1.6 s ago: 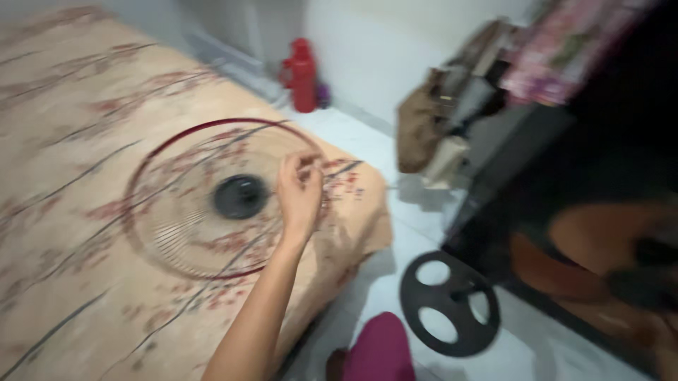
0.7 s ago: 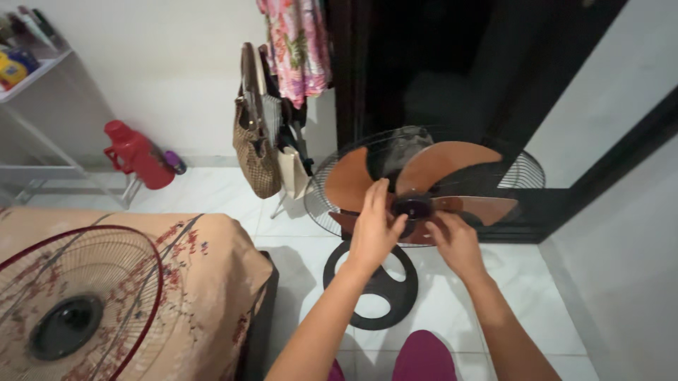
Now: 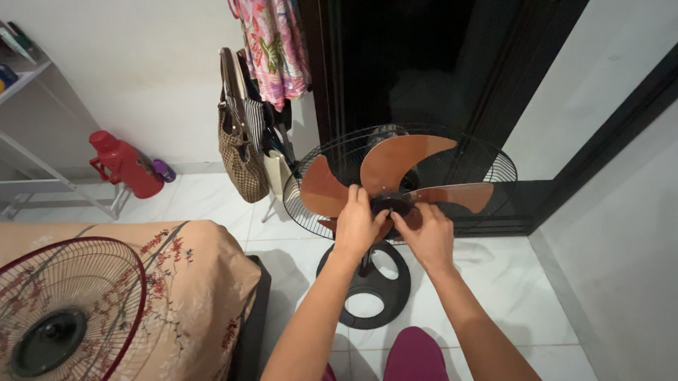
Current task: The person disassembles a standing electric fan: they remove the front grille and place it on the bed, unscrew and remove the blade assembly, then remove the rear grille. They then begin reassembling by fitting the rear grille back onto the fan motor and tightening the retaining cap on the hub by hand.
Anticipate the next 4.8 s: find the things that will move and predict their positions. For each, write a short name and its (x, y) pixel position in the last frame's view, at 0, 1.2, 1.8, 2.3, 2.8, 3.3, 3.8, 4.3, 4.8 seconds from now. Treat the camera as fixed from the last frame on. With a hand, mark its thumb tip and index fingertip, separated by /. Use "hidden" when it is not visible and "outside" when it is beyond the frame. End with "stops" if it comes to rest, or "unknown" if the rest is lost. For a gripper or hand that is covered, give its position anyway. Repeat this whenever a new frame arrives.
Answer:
right hand: (395, 214)/(413, 206) (397, 215)/(416, 212) (396, 216)/(415, 214) (397, 218)/(413, 210) (400, 219)/(413, 209) (400, 207)/(415, 185) (413, 214)/(412, 195) (411, 222)/(406, 211) (400, 218)/(397, 205)

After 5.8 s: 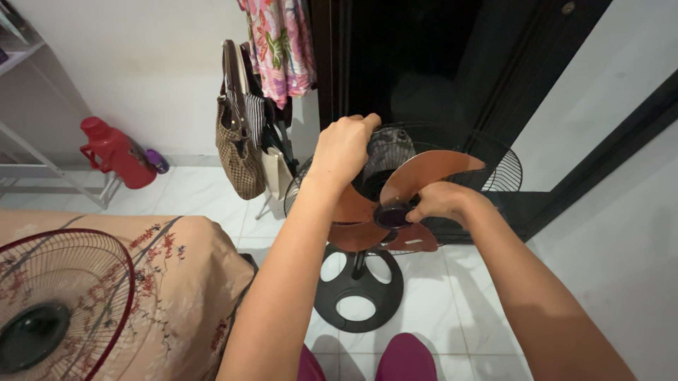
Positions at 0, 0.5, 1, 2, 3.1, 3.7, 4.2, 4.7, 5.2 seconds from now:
left hand: (359, 140)/(375, 124) (358, 139)/(373, 125) (358, 141)/(372, 127) (361, 139)/(375, 127) (350, 209)/(321, 196) (390, 225)/(351, 207) (384, 216)/(365, 192) (384, 218)/(364, 195) (377, 225)/(360, 201)
right hand: (412, 222)/(408, 207) (411, 223)/(404, 206) (410, 223)/(403, 208) (409, 223)/(415, 212) (407, 224)/(404, 209) (426, 220)/(403, 189) (417, 205)/(415, 199) (414, 211)/(411, 201) (402, 219)/(393, 204)

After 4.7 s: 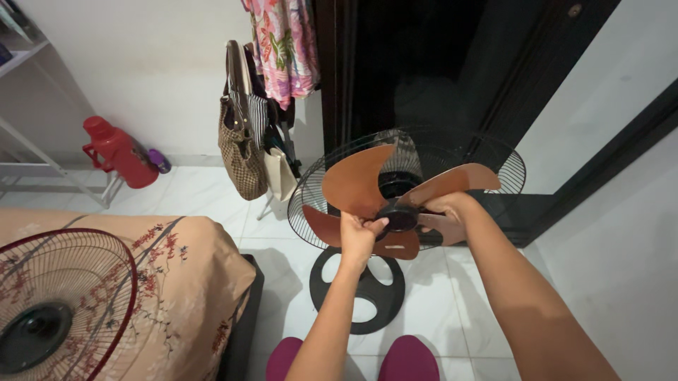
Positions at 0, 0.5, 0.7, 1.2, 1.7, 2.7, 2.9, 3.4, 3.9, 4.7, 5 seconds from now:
orange five-blade fan propeller with black hub: (397, 218) (394, 224) (394, 226) (392, 226) (410, 224) (323, 216) (219, 214) (41, 281) (70, 311) (86, 316) (85, 317)
left hand: (386, 220)/(366, 196) (379, 227)/(363, 203) (380, 229)/(363, 206) (378, 227)/(361, 205) (393, 222)/(375, 196) (186, 249)/(187, 235) (51, 298)/(45, 280) outside outside outside outside
right hand: (417, 213)/(413, 203) (404, 221)/(395, 206) (406, 220)/(397, 204) (418, 235)/(405, 218) (463, 239)/(459, 229) (398, 223)/(397, 213) (328, 213)/(327, 208) (171, 236)/(163, 222) (169, 261)/(156, 250) (160, 277)/(159, 259) (162, 279)/(160, 264)

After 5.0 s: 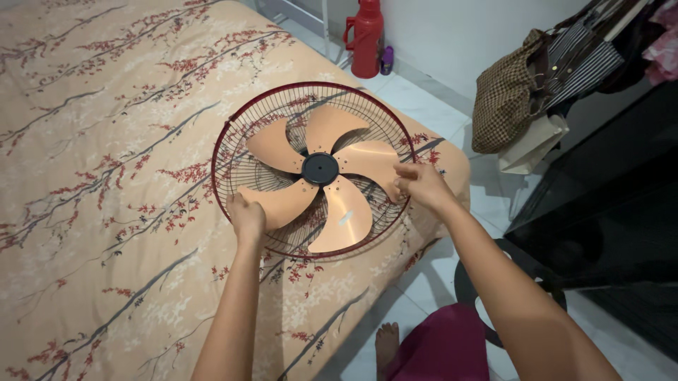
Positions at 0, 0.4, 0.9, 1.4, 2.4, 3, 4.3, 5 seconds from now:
left hand: (250, 202)/(237, 187) (251, 207)/(238, 189) (325, 205)/(322, 186) (533, 253)/(551, 239) outside outside outside outside
right hand: (397, 181)/(396, 164) (434, 189)/(427, 175) (573, 265)/(562, 253) outside outside outside outside outside

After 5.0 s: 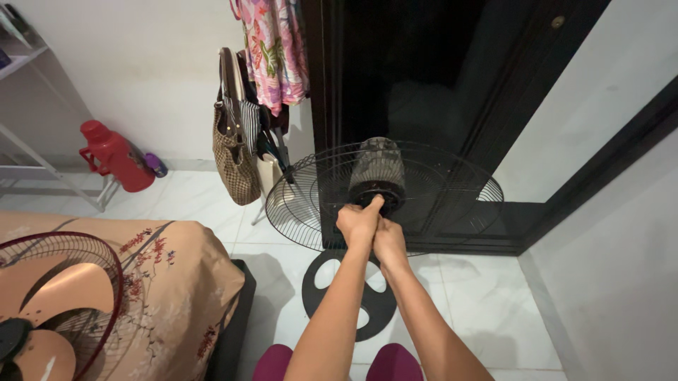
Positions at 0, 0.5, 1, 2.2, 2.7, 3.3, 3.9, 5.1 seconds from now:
left hand: (380, 197)/(366, 214) (368, 198)/(372, 213) (369, 198)/(387, 213) (380, 214)/(378, 224) (384, 224)/(389, 229) (381, 230)/(387, 231) (386, 231)/(392, 233) (381, 229)/(385, 231)
right hand: (376, 216)/(363, 223) (377, 214)/(366, 228) (378, 219)/(368, 230) (397, 208)/(381, 219) (379, 197)/(378, 213) (369, 205)/(386, 216) (369, 207)/(397, 207) (386, 199)/(390, 208)

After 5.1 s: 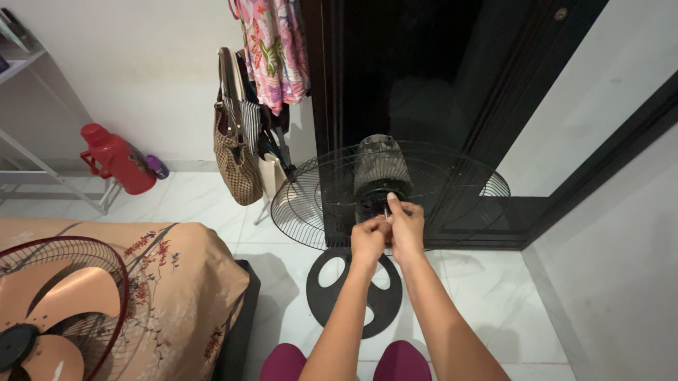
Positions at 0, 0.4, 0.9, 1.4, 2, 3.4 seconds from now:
left hand: (386, 225)/(390, 227) (384, 228)/(387, 225) (385, 228)/(389, 224) (389, 222)/(376, 218) (389, 222)/(368, 209) (374, 200)/(383, 207)
right hand: (391, 194)/(395, 204) (382, 196)/(401, 200) (373, 201)/(402, 197) (408, 199)/(404, 205) (391, 198)/(403, 205) (403, 204)/(410, 198)

